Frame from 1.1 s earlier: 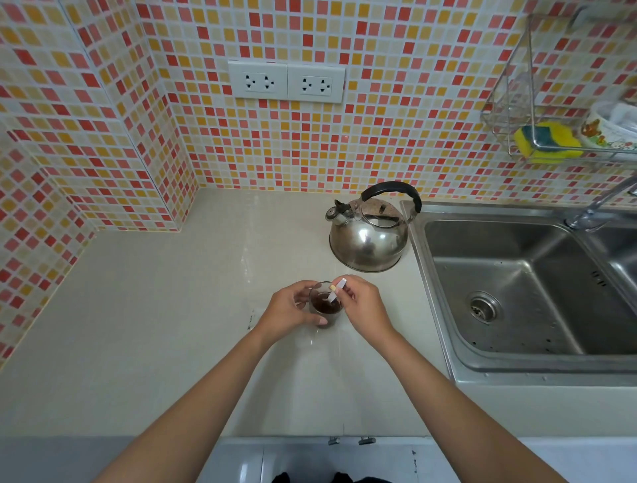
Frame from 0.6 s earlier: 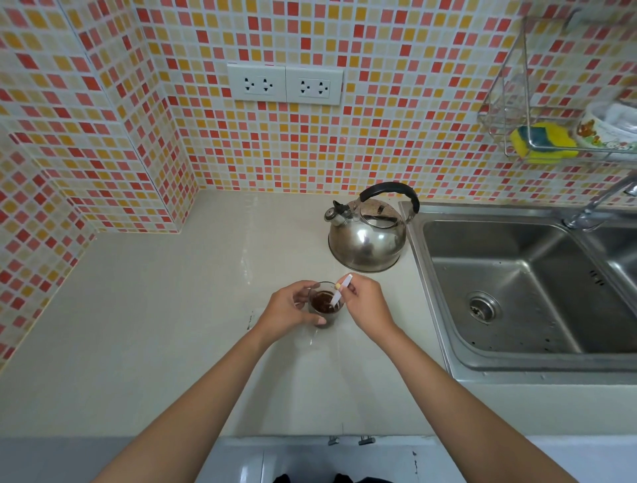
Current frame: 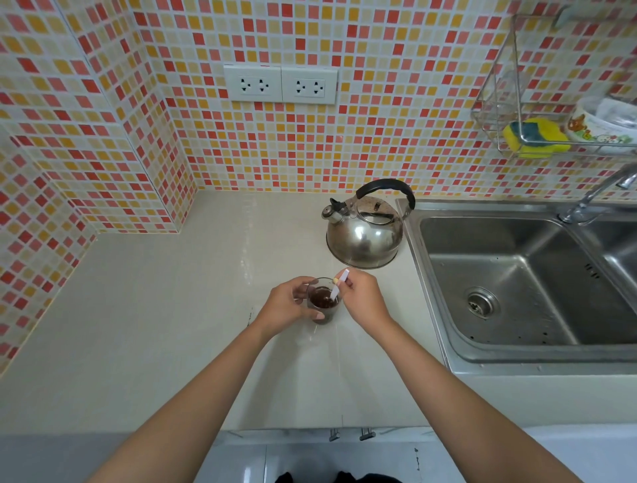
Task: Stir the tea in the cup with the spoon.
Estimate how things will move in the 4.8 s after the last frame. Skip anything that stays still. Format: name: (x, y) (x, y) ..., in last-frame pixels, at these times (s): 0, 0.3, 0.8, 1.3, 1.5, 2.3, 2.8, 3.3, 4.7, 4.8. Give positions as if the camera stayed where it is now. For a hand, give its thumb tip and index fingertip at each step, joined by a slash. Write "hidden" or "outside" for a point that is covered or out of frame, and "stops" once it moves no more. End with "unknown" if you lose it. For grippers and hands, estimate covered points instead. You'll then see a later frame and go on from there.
right hand: (340, 279)/(337, 288) (341, 280)/(335, 285) (336, 277)/(330, 287) (334, 283)/(329, 286) (342, 280)/(335, 284) (362, 271)/(357, 272) (335, 285)/(334, 294) (327, 283)/(325, 291) (341, 281)/(337, 286) (348, 282)/(341, 284)

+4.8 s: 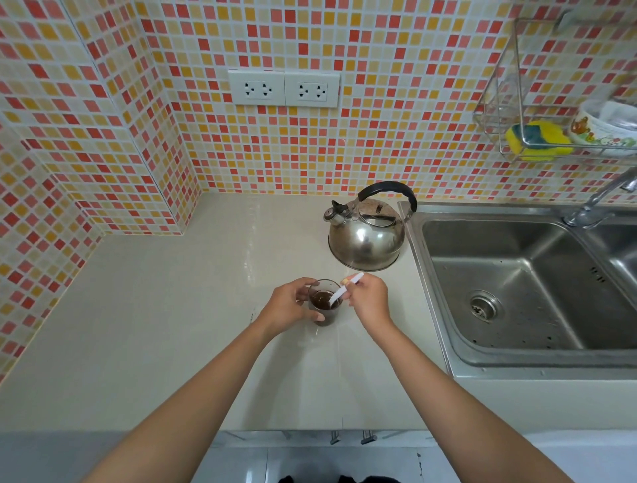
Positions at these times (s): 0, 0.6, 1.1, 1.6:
left hand: (322, 324)/(319, 288) (322, 323)/(318, 287) (318, 328)/(315, 288) (295, 309)/(294, 281)
right hand: (349, 284)/(343, 286) (348, 286)/(339, 293) (335, 295)/(343, 289) (356, 296)/(365, 290)

